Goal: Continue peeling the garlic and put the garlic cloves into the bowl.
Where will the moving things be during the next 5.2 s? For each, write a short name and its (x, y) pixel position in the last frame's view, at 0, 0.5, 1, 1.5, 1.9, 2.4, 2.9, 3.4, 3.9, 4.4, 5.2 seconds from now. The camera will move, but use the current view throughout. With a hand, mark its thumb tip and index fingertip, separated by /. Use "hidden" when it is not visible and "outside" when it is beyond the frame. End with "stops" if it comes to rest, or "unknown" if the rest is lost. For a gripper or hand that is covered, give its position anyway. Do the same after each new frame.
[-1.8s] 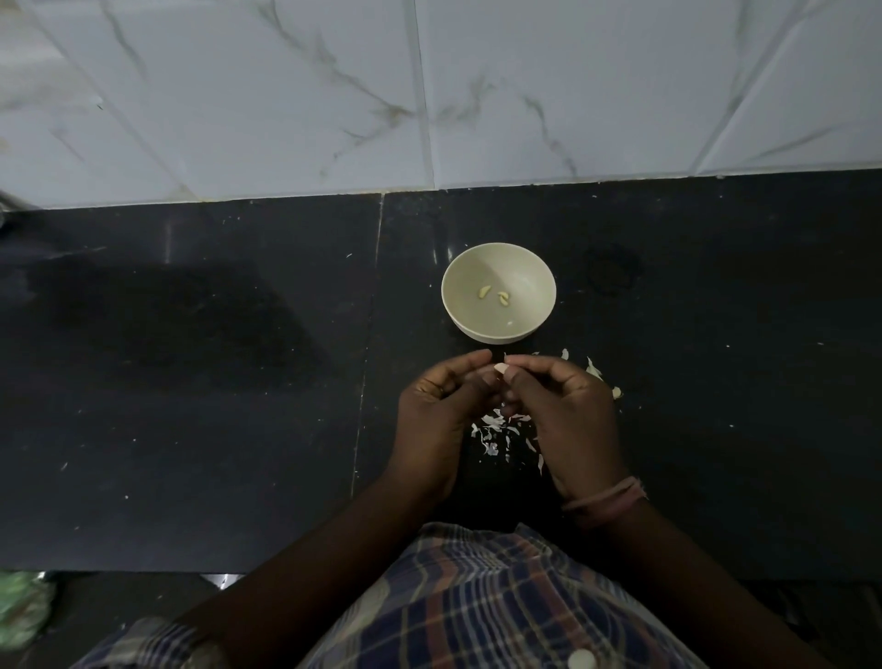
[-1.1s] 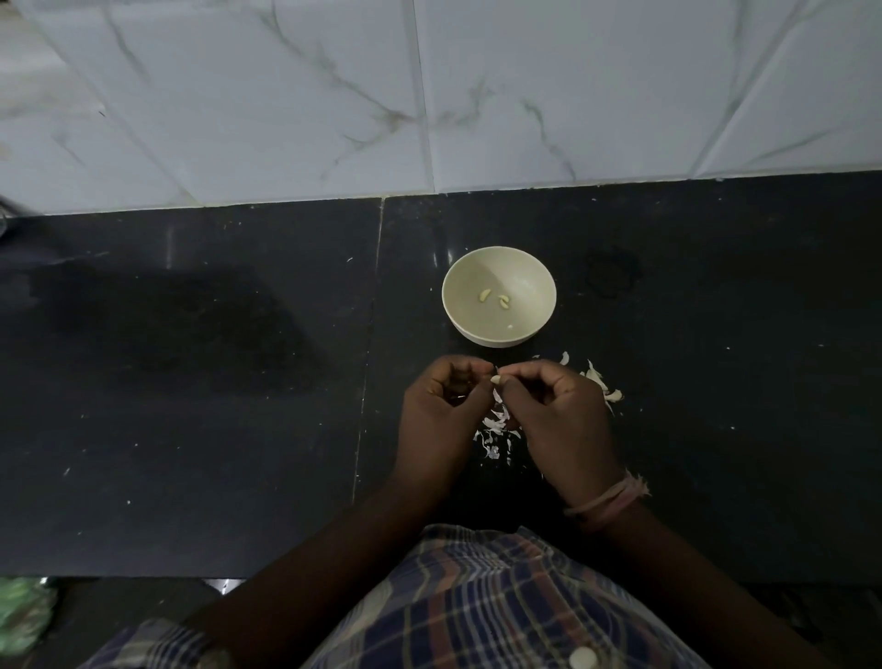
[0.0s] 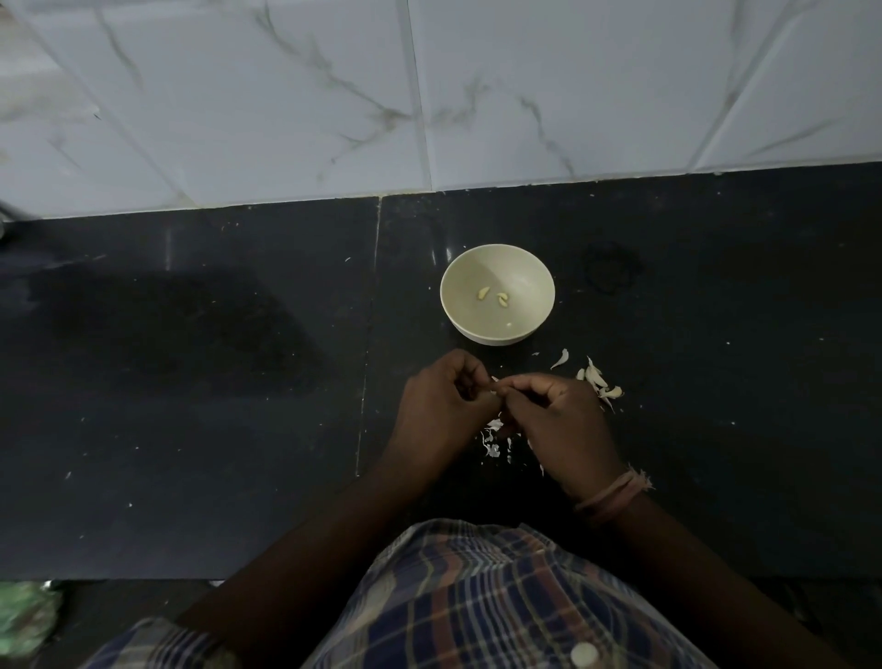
small garlic clove: (496, 388) (492, 391) (488, 382) (502, 369) (517, 374) (500, 391) (489, 387) (495, 386) (500, 393) (494, 394) (489, 387)
left hand: (494, 395)/(487, 392) (488, 395)/(481, 385) (477, 390)/(471, 379) (481, 401)/(486, 396) (485, 416)/(496, 413) (498, 406)/(503, 391) (486, 400)/(488, 387) (494, 397)/(493, 376) (497, 406)/(503, 383) (495, 410)/(498, 384) (489, 395)/(493, 380)
right hand: (507, 392)/(492, 387) (505, 391)/(493, 377) (489, 391)/(480, 376) (502, 378)/(485, 370) (516, 384)/(504, 376) (511, 399)/(502, 400) (505, 395)/(497, 383) (501, 392)/(498, 381) (508, 392)/(504, 391) (509, 395)/(504, 397) (514, 385)/(509, 390)

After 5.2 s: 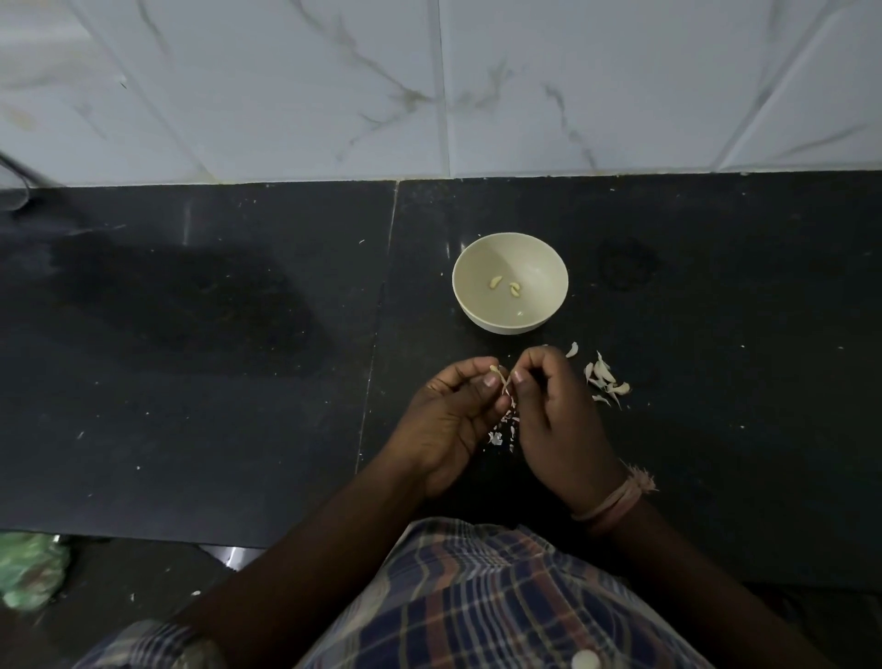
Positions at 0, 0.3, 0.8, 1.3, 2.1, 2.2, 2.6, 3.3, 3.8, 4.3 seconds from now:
left hand: (495, 380)/(501, 365) (486, 372)/(490, 363) (483, 373)/(482, 363) (489, 375)/(494, 361) (497, 378)/(511, 370) (497, 380)/(512, 375) (495, 382)/(503, 372) (491, 375)/(506, 368) (483, 366)/(497, 365) (483, 370)/(489, 367)
right hand: (521, 371)/(516, 376) (523, 370)/(516, 377) (537, 385)/(510, 357) (510, 377)/(506, 367) (515, 382)/(506, 383) (516, 382)/(507, 386) (513, 378)/(507, 384) (533, 371)/(522, 374) (522, 375)/(519, 365) (507, 373)/(507, 364)

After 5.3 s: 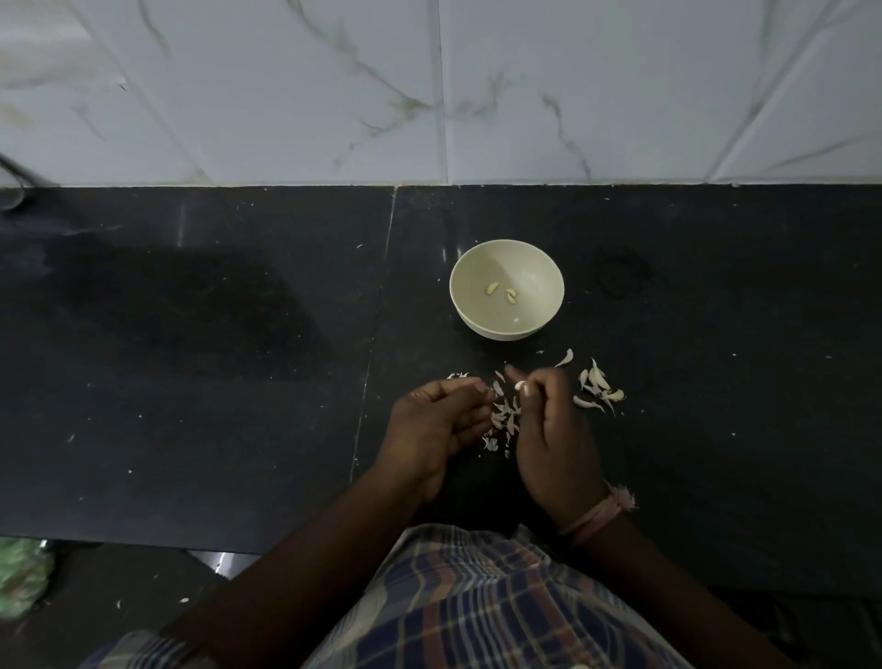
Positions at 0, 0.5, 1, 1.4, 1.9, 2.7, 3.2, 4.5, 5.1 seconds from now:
small garlic clove: (521, 385) (504, 378) (497, 374) (497, 375) (499, 371) (505, 377) (509, 381) (482, 368) (493, 369)
left hand: (488, 389)/(486, 389) (492, 383)/(507, 381) (490, 387)/(500, 386) (494, 386)/(501, 371) (492, 381)/(498, 370) (497, 387)/(511, 377) (496, 383)/(507, 378) (484, 376)/(492, 376) (484, 374)/(489, 365)
right hand: (526, 385)/(520, 389) (507, 390)/(505, 378) (510, 383)/(501, 374) (512, 379)/(498, 376) (516, 371)/(509, 365) (516, 391)/(515, 395) (511, 385)/(510, 393) (517, 371)/(517, 365) (503, 379)/(508, 364)

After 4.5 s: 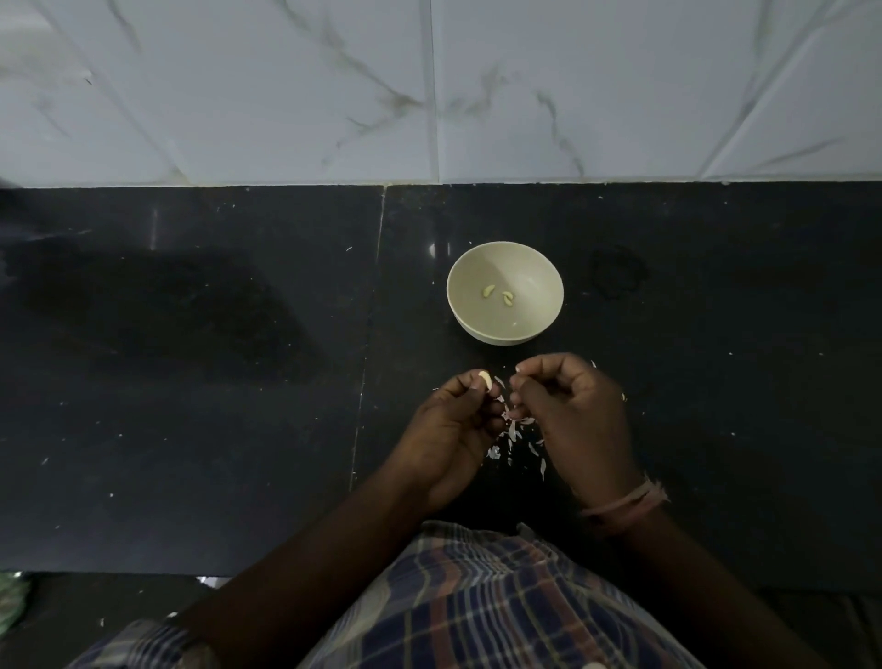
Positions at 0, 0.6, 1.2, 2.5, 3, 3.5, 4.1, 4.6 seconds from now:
right hand: (522, 380)/(522, 374) (508, 390)/(512, 374) (506, 393)/(508, 390) (563, 379)/(542, 411) (548, 372)/(543, 413) (516, 387)/(514, 384) (542, 401)/(522, 407) (515, 388)/(504, 378)

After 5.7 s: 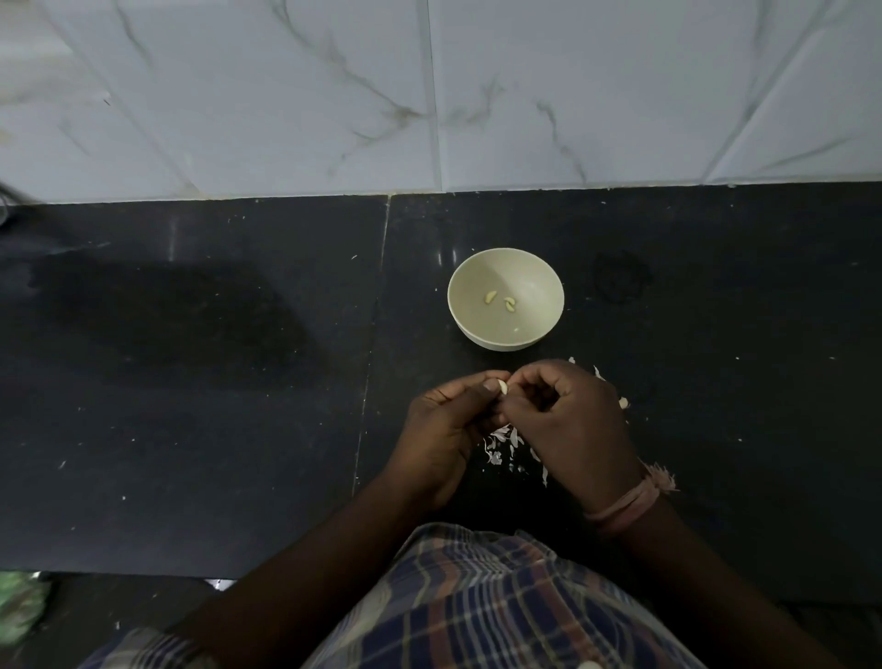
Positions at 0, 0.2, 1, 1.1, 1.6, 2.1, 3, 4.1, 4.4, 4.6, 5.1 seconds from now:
small garlic clove: (502, 388) (504, 382) (491, 366) (492, 369) (494, 379) (502, 385) hidden hidden hidden hidden (525, 329)
left hand: (492, 388)/(506, 383) (497, 386)/(497, 371) (481, 373)/(497, 368) (482, 374)/(497, 370) (483, 381)/(501, 377) (490, 382)/(508, 376) (497, 388)/(513, 380) (489, 346)/(501, 349) (494, 343)/(500, 320) (496, 346)/(509, 319) (512, 356)/(520, 327)
right hand: (510, 391)/(509, 394) (513, 388)/(513, 391) (538, 365)/(524, 389) (529, 352)/(536, 397) (509, 383)/(503, 381) (512, 388)/(507, 393) (510, 394)/(511, 396) (521, 346)/(519, 340) (519, 337)/(515, 328) (548, 344)/(540, 333) (582, 368)/(570, 354)

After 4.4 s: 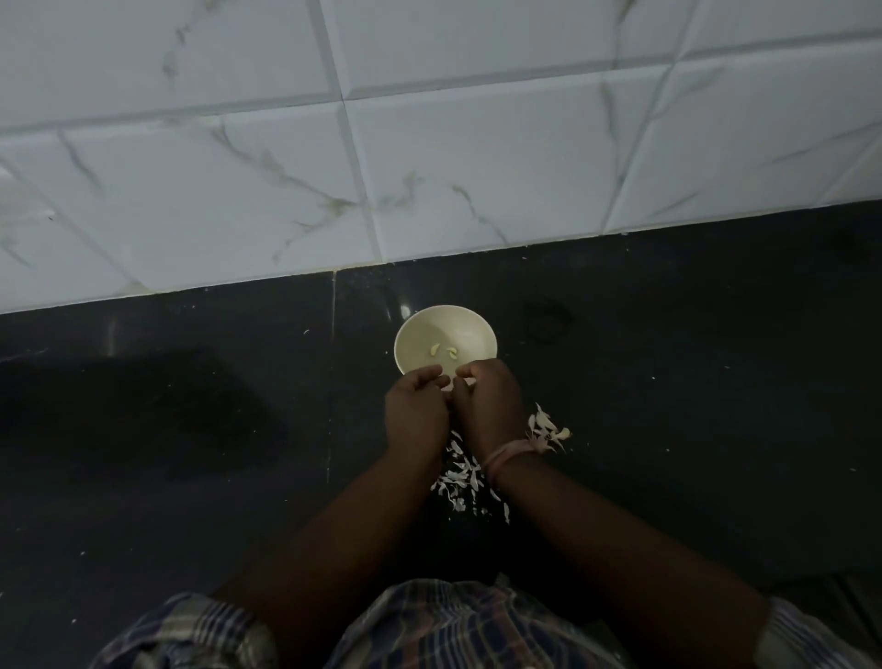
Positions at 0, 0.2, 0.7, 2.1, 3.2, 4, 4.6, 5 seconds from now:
slender curved garlic clove: (512, 403) (512, 403) (512, 403) (469, 439) (471, 459) (448, 452) (435, 450) (442, 448)
left hand: (441, 396)/(444, 374) (443, 398)/(451, 372) (458, 406)/(462, 377) (464, 454)/(464, 448) (459, 468)/(474, 452) (440, 459)/(442, 447) (432, 457)/(432, 442) (440, 458)/(442, 437)
right hand: (463, 387)/(459, 379) (488, 389)/(480, 381) (524, 406)/(513, 394) (476, 445)/(472, 437) (476, 465)/(467, 476) (474, 461)/(473, 476) (494, 452)/(478, 462) (460, 456)/(454, 442)

